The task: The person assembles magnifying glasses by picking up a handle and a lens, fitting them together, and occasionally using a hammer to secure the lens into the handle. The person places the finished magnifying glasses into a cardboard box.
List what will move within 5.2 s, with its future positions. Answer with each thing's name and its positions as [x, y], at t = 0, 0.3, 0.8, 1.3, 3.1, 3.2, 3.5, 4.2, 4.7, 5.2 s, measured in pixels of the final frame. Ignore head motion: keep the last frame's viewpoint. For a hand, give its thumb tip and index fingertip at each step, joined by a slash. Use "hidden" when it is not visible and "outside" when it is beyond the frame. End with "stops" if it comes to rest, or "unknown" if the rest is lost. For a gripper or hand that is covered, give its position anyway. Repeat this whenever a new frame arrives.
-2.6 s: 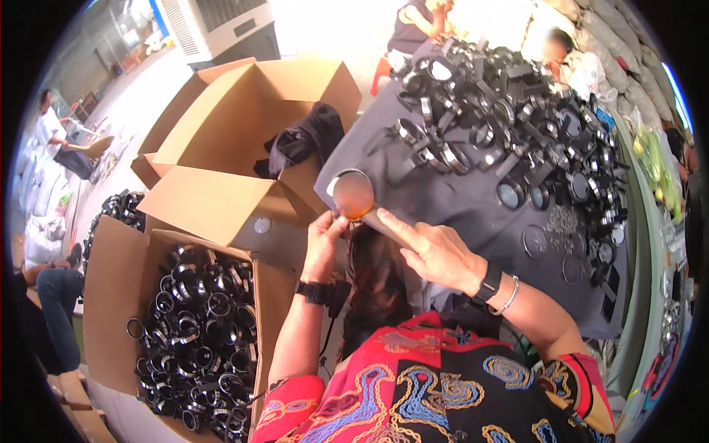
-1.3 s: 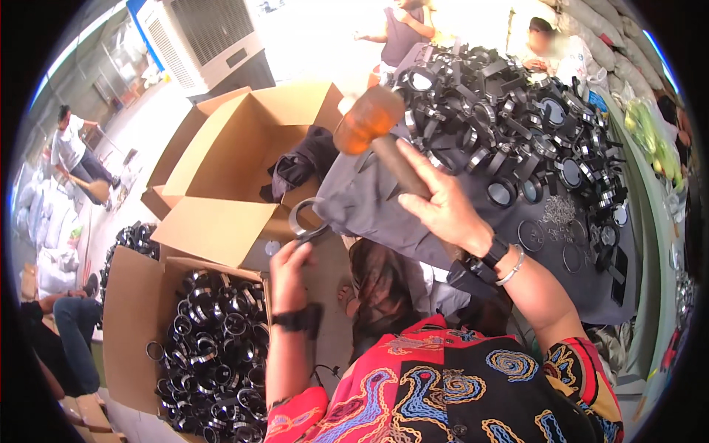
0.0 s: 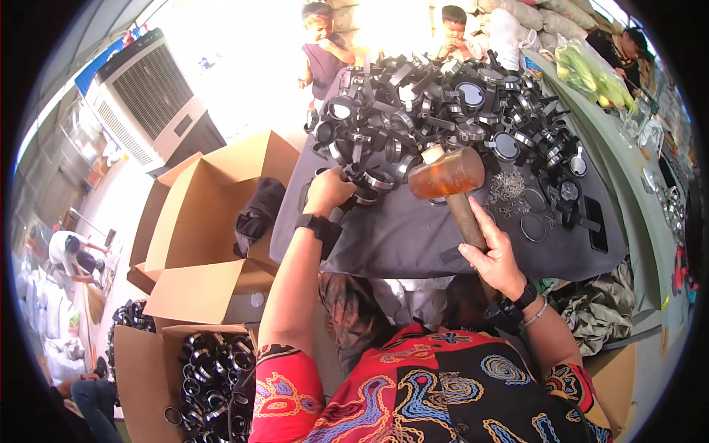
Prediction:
amber-headed mallet: [459, 205] [453, 201] [386, 258] [350, 209] [284, 252] [283, 249] [287, 224] [367, 200] [471, 181] [383, 202]
black magnifier frame with silver rim: [346, 186] [346, 171] [278, 236] [297, 246] [302, 243] [301, 243] [302, 244] [226, 332] hidden hidden
black magnifier frame with silver rim: [367, 194] [367, 194] [367, 194] [367, 194] [367, 194] [367, 194] [367, 194] [367, 194] [404, 200] [299, 239]
left hand: [353, 186]/[342, 183] [354, 178]/[344, 175] [262, 255]/[270, 261] [298, 272]/[306, 282] [302, 272]/[309, 279] [302, 272]/[309, 279] [304, 271]/[310, 278] [220, 355]/[228, 357] [376, 217]/[376, 198] [293, 263]/[301, 273]
right hand: [462, 246]/[472, 197] [455, 246]/[463, 196] [413, 282]/[393, 242] [372, 236]/[358, 195] [319, 263]/[285, 241] [319, 262]/[286, 242] [312, 240]/[288, 210] [387, 239]/[377, 186] [466, 227]/[481, 174] [398, 241]/[392, 192]

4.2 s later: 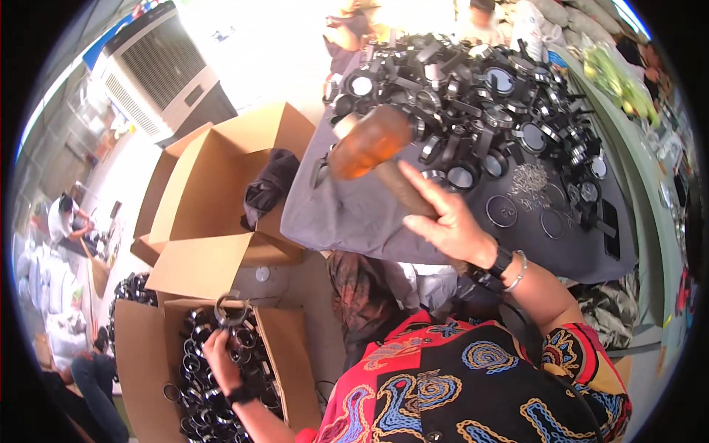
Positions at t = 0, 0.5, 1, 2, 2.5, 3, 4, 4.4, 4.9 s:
amber-headed mallet: [392, 177] [500, 168] [408, 181] [356, 209] [346, 236] [261, 183] [444, 150] [459, 179] [366, 186]
black magnifier frame with silver rim: [434, 179] [427, 181] [311, 217] [307, 228] [301, 226] [304, 226] [200, 339] hidden hidden
black magnifier frame with silver rim: [342, 156] [342, 156] [342, 156] [342, 156] [342, 156] [342, 156] [342, 156] [342, 156] [319, 220]
left hand: [224, 333]/[233, 335] [394, 196]/[396, 176] [306, 239]/[314, 250] [316, 244]/[324, 253] [316, 247]/[324, 255] [320, 250]/[326, 259] [216, 347]/[207, 348] [327, 166]/[313, 164] [313, 244]/[319, 252]
right hand: [410, 220]/[404, 164] [492, 215]/[510, 161] [421, 223]/[418, 171] [374, 237]/[364, 199] [380, 260]/[351, 222] [301, 209]/[260, 170] [450, 189]/[451, 138] [462, 228]/[470, 172] [389, 219]/[375, 171]

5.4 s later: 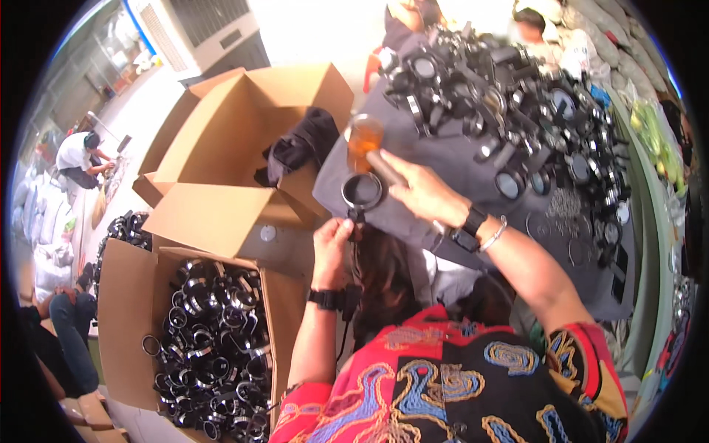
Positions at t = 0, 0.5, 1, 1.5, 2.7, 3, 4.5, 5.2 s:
amber-headed mallet: [379, 163] [421, 162] [411, 208] [351, 168] [608, 225] [601, 272] [604, 270] [608, 268]
left hand: [349, 224]/[355, 233] [347, 225]/[353, 235] [350, 224]/[355, 233] [349, 226]/[356, 232] [416, 217]/[419, 206] [505, 238]/[513, 228] [502, 228]/[502, 223] [502, 227]/[503, 222]
right hand: [390, 182]/[379, 140] [430, 201]/[431, 151] [423, 252]/[416, 206] [380, 200]/[358, 151] [596, 254]/[618, 224] [580, 295]/[595, 276] [601, 262]/[604, 266] [600, 255]/[604, 267]

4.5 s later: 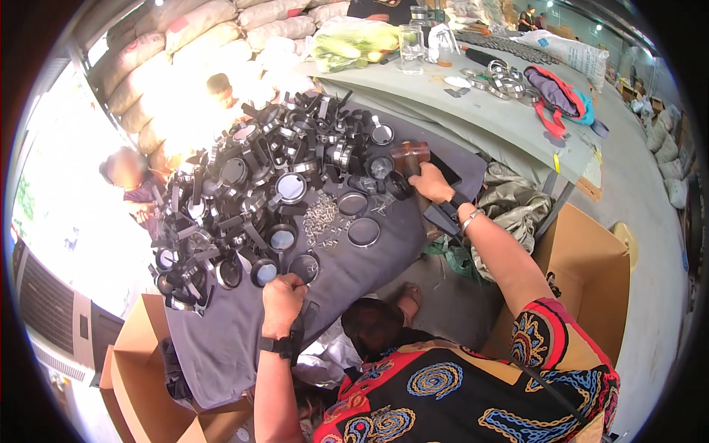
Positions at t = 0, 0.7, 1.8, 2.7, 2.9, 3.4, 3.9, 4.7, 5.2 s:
black magnifier frame: [380, 167] [380, 167] hidden [241, 366] [245, 367] [249, 368] [251, 367] [255, 356] [258, 358]
thin silver metal ring: [304, 268] [304, 268] hidden [301, 273] [298, 273] [276, 300] [270, 312] [272, 313] [250, 358]
left hand: [304, 288]/[300, 285] [305, 286]/[301, 281] [290, 310]/[256, 289] [254, 389]/[269, 394] [259, 389]/[272, 392] [263, 389]/[275, 389] [264, 387]/[276, 389] [264, 382]/[276, 386] [266, 378]/[277, 382]
right hand: [410, 179]/[419, 173] [395, 184]/[415, 178] [328, 276]/[313, 271] [309, 288]/[299, 250] [306, 285]/[277, 250] [292, 306]/[254, 297] [282, 334]/[238, 286] [286, 309]/[254, 315] [259, 361]/[240, 362]

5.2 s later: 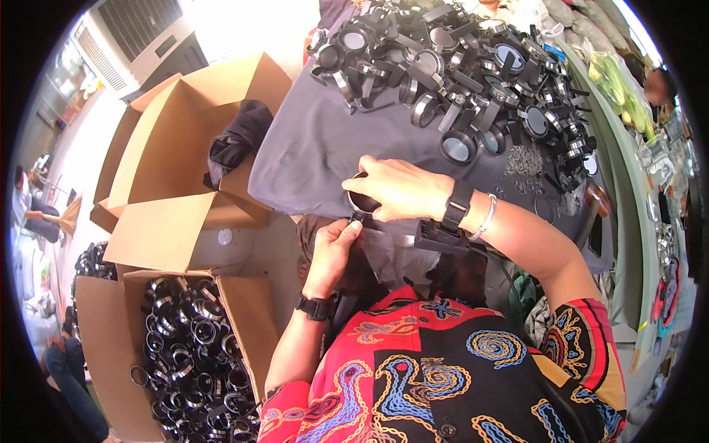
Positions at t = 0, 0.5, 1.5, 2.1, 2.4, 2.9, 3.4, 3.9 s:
black magnifier frame: [363, 199] [350, 217] [349, 123] stops
black magnifier frame: hidden hidden [549, 181] [439, 204] [408, 206] [381, 204] [379, 204] [376, 207]
thin silver metal ring: [364, 194] [360, 171] [351, 121] stops
thin silver metal ring: [546, 210] [546, 210] [546, 210] [538, 207] [523, 204] [465, 195] [434, 189] [387, 202]
left hand: [358, 224]/[362, 237] [351, 229]/[354, 247] [334, 143]/[322, 118] [379, 223]/[371, 243] [355, 231]/[357, 244] [340, 231]/[344, 244] [343, 231]/[348, 243] [348, 231]/[353, 244]
right hand: [378, 207]/[358, 189] [361, 223]/[352, 199] [555, 193]/[556, 189] [523, 215]/[544, 205] [511, 224]/[535, 185] [455, 224]/[467, 167] [432, 214]/[432, 162] [398, 221]/[375, 182]

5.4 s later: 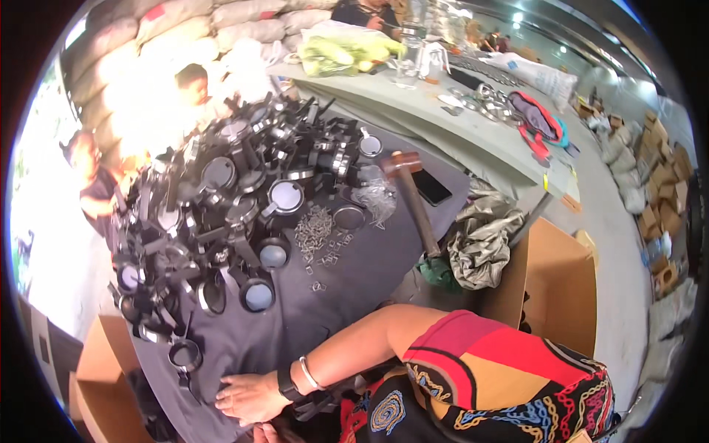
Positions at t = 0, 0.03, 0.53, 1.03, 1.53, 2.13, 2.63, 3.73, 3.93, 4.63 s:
amber-headed mallet: [411, 192] [411, 192] [411, 192] [411, 192] [411, 192] [411, 192] [400, 190] [141, 430] [173, 420] outside
black magnifier frame: [185, 356] [185, 356] [185, 356] [185, 356] [182, 362] [183, 360] [184, 366] [205, 432] stops
black magnifier frame: hidden hidden [230, 372] [220, 354] [201, 332] stops
thin silver metal ring: [185, 354] [185, 354] [185, 354] [185, 354] [181, 360] [182, 358] [184, 364] [203, 431] stops
thin silver metal ring: hidden hidden [230, 371] [220, 352] [200, 330] stops
thin silver metal ring: [349, 217] [349, 217] [349, 217] [349, 217] [349, 223] [365, 249] stops
left hand: [268, 425]/[273, 419] [269, 424]/[273, 418] [222, 402]/[216, 396] [232, 402]/[204, 380] [202, 366]/[191, 362] [212, 363]/[196, 360] [215, 368]/[210, 377] outside outside [217, 442]/[226, 440]
right hand: [244, 424]/[227, 409] [242, 425]/[225, 409] [251, 385]/[221, 374] [323, 252]/[322, 249] [352, 219]/[349, 215] [373, 244]/[367, 229] [396, 218]/[410, 212] [205, 420]/[157, 412] [222, 409]/[180, 393] [284, 417]/[246, 431]

